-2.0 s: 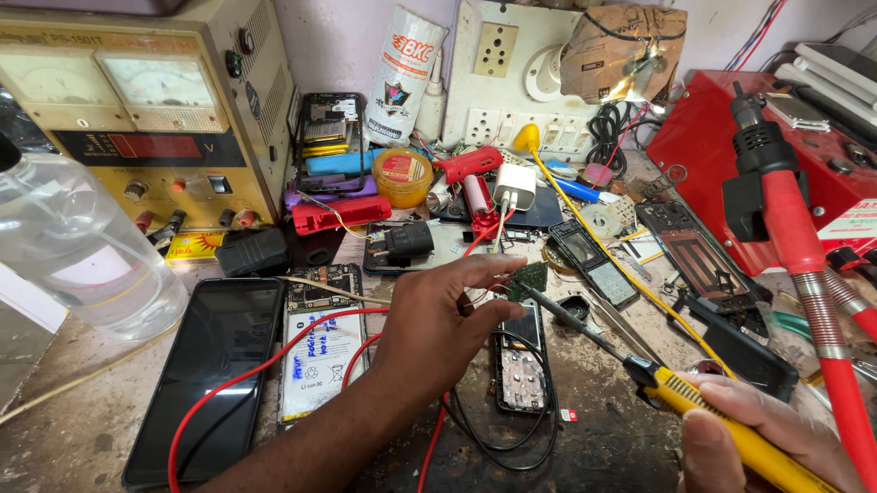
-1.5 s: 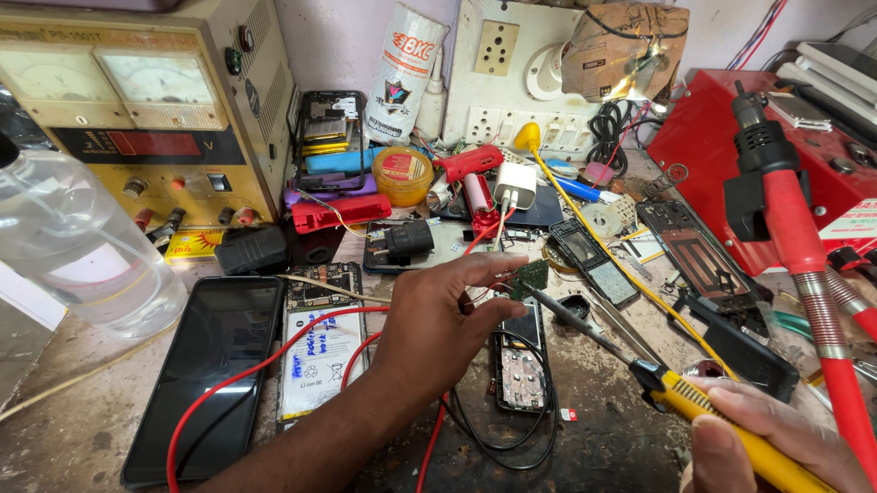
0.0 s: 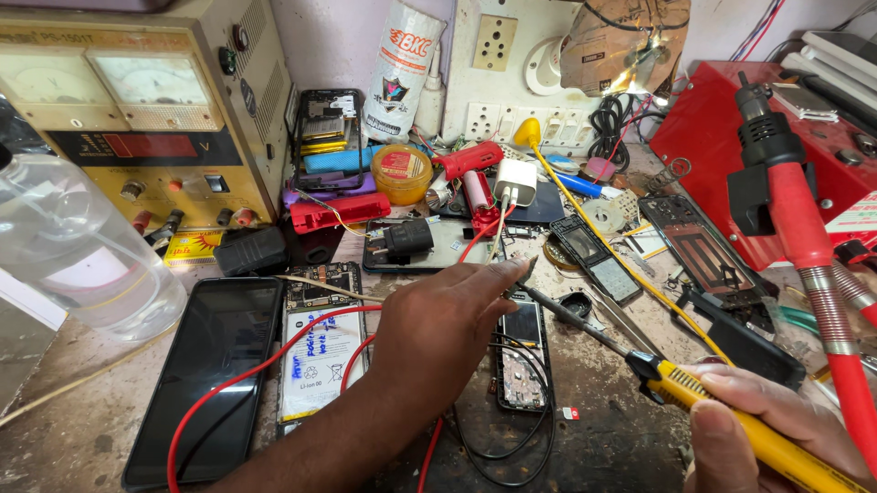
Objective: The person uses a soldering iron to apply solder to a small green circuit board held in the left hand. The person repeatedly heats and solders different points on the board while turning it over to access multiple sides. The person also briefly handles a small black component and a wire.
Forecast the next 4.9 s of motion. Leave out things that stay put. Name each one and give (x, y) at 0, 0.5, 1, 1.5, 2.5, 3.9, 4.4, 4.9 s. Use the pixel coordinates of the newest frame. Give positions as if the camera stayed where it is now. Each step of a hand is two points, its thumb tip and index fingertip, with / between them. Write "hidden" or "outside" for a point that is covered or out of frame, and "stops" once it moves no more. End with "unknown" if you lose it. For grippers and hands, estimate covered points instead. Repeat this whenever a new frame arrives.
yellow soldering iron: (685, 385) (704, 392) (702, 389) (701, 386) (728, 377) (735, 408) stops
small green circuit board with wires: (522, 277) (530, 280) (535, 286) (534, 285) (543, 288) (554, 280) stops
left hand: (508, 309)/(521, 265) (523, 309)/(525, 261) (527, 317)/(528, 267) (526, 314)/(528, 267) (533, 319)/(538, 270) (535, 314)/(541, 263) (540, 317)/(546, 264) (544, 317)/(550, 264)
right hand: (708, 396)/(721, 384) (736, 401)/(731, 399) (737, 403)/(734, 398) (734, 406)/(729, 404) (785, 388)/(748, 388) (782, 411)/(725, 403) (777, 408)/(716, 402) (774, 407)/(712, 409)

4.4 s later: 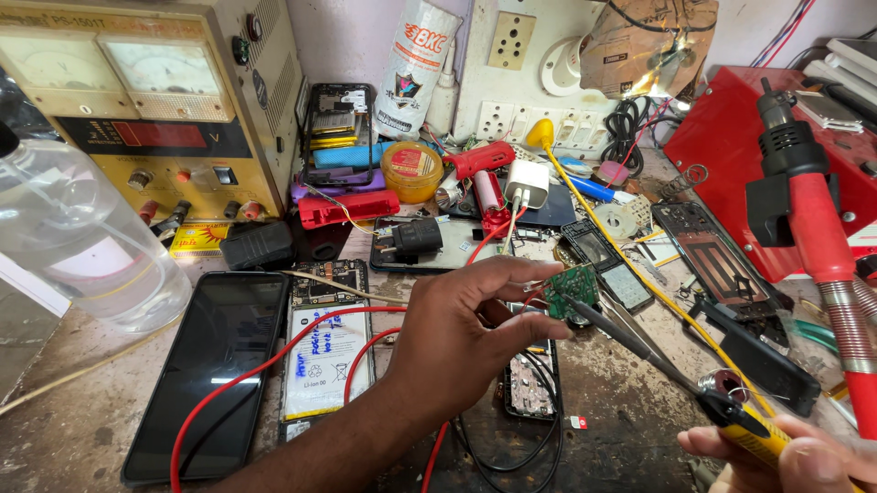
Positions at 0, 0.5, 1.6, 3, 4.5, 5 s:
right hand: (796, 428)/(730, 418) (794, 427)/(726, 425) (787, 432)/(743, 404) (758, 429)/(740, 402) (782, 432)/(773, 421) (782, 439)/(777, 417)

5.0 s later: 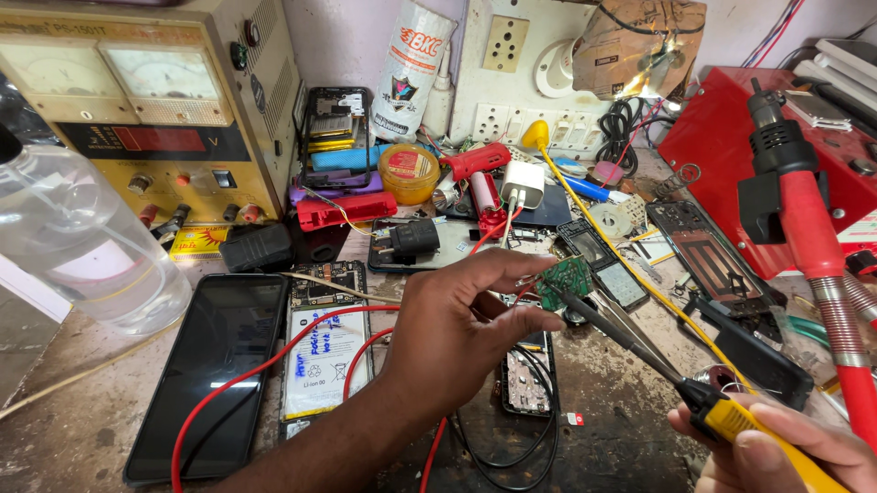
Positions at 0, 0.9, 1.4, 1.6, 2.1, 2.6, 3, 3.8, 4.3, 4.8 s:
yellow soldering iron: (730, 419) (726, 313) (657, 282) (728, 287) (680, 377) (676, 375) (680, 366) (703, 367) (696, 367) (696, 366)
small green circuit board with wires: (563, 282) (531, 272) (521, 270) (515, 264) (519, 270) (521, 272) stops
left hand: (550, 318)/(553, 265) (524, 304)/(519, 248) (512, 299)/(508, 246) (506, 292)/(504, 242) (511, 298)/(513, 250) (515, 299)/(517, 250) (512, 300)/(515, 256) (515, 301)/(521, 250) stops
right hand: (772, 432)/(767, 410) (746, 338)/(758, 320) (636, 297)/(651, 275) (777, 295)/(780, 282) (700, 392)/(733, 387) (698, 386)/(729, 369) (707, 378)/(735, 371) (741, 374)/(758, 377) (722, 382)/(753, 378) (722, 381)/(748, 369)

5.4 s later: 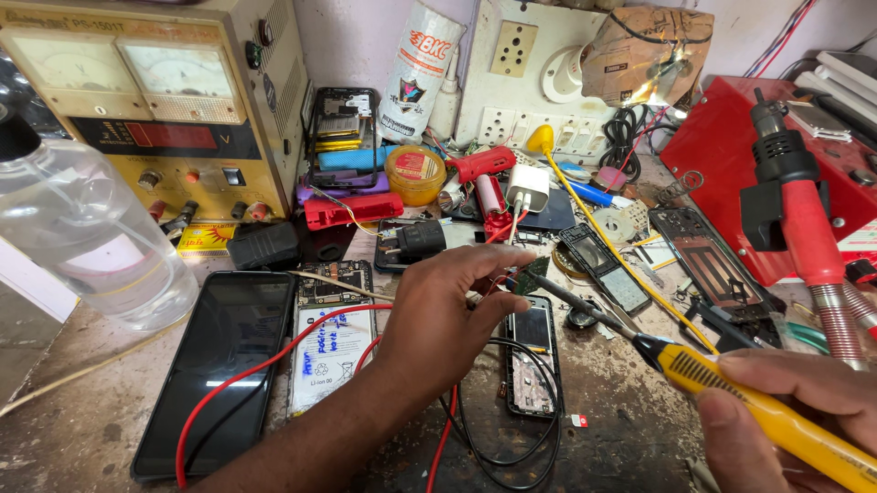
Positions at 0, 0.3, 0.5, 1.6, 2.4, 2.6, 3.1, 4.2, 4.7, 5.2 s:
yellow soldering iron: (695, 371) (716, 377) (714, 375) (717, 391) (714, 381) (706, 386) (714, 379) (724, 391) (735, 389) (730, 383)
small green circuit board with wires: (530, 275) (533, 273) (537, 272) (540, 265) (540, 268) (538, 270) (538, 268) (546, 269) (548, 273) (542, 276)
right hand: (717, 384)/(746, 373) (736, 389)/(755, 368) (743, 390)/(755, 377) (732, 393)/(732, 385) (752, 403)/(762, 400) (735, 400)/(753, 404) (753, 395)/(756, 376) (756, 413)/(769, 394) (746, 418)/(717, 398) (764, 409)/(780, 391)

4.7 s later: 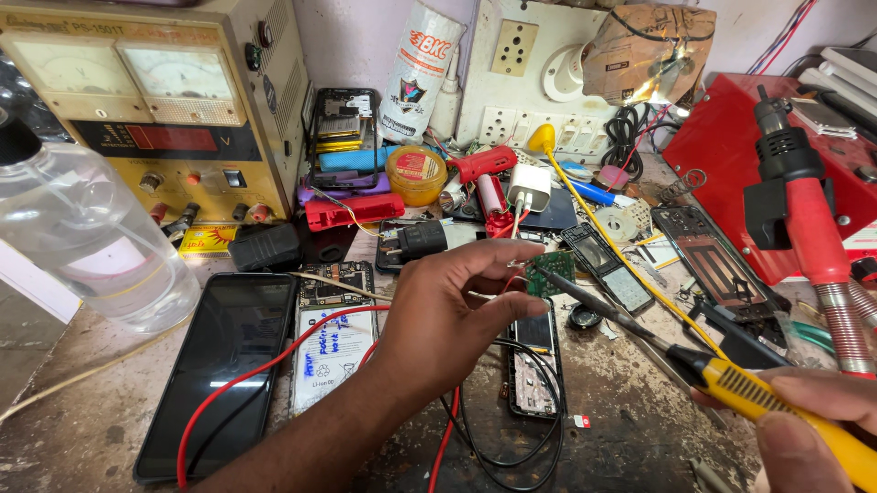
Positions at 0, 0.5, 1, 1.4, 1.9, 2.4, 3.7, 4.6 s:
yellow soldering iron: (739, 388) (733, 382) (818, 377) (768, 379) (757, 402) (752, 403) (815, 402) (796, 165)
small green circuit board with wires: (550, 273) (544, 275) (546, 267) (545, 268) (560, 278) (562, 279) (561, 275) (522, 320)
left hand: (533, 305)/(537, 254) (528, 301)/(534, 253) (534, 303)/(531, 250) (538, 307)/(530, 241) (547, 316)/(546, 258) (550, 319)/(549, 263) (541, 308)/(544, 253) (548, 340)/(538, 287)
right hand: (749, 417)/(720, 396) (767, 408)/(784, 389) (783, 389)/(795, 370) (791, 400)/(803, 384) (806, 416)/(784, 413) (799, 417)/(780, 413) (845, 425)/(807, 416) (746, 183)/(768, 175)

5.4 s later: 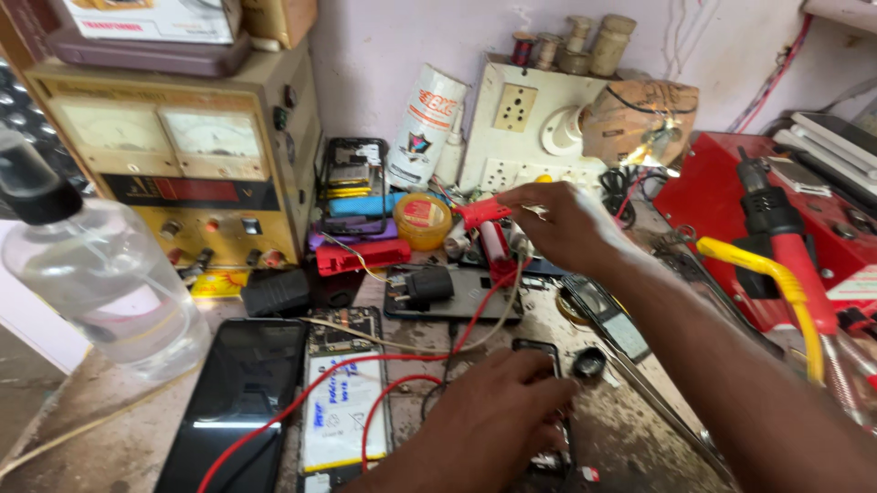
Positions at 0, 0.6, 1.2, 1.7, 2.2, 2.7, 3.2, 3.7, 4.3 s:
small green circuit board with wires: (513, 348) (498, 329) (535, 361) hidden hidden hidden hidden hidden hidden
yellowish circuit board with capacitors: hidden hidden (551, 227) (628, 375) (638, 387) (642, 391) (642, 394) (644, 395) (652, 397)
left hand: (555, 441)/(570, 398) (520, 347)/(507, 297) (559, 382)/(539, 320) (607, 398)/(621, 346) (614, 406)/(621, 363) (614, 405)/(619, 374) (617, 403)/(620, 375) (624, 407)/(624, 383) (631, 423)/(625, 388)
right hand: (505, 209)/(492, 195) (484, 190)/(484, 189) (574, 252)/(597, 208) (643, 409)/(674, 379) (657, 430)/(675, 380) (661, 431)/(666, 385) (663, 434)/(661, 391) (668, 430)/(661, 388) (676, 424)/(677, 379)

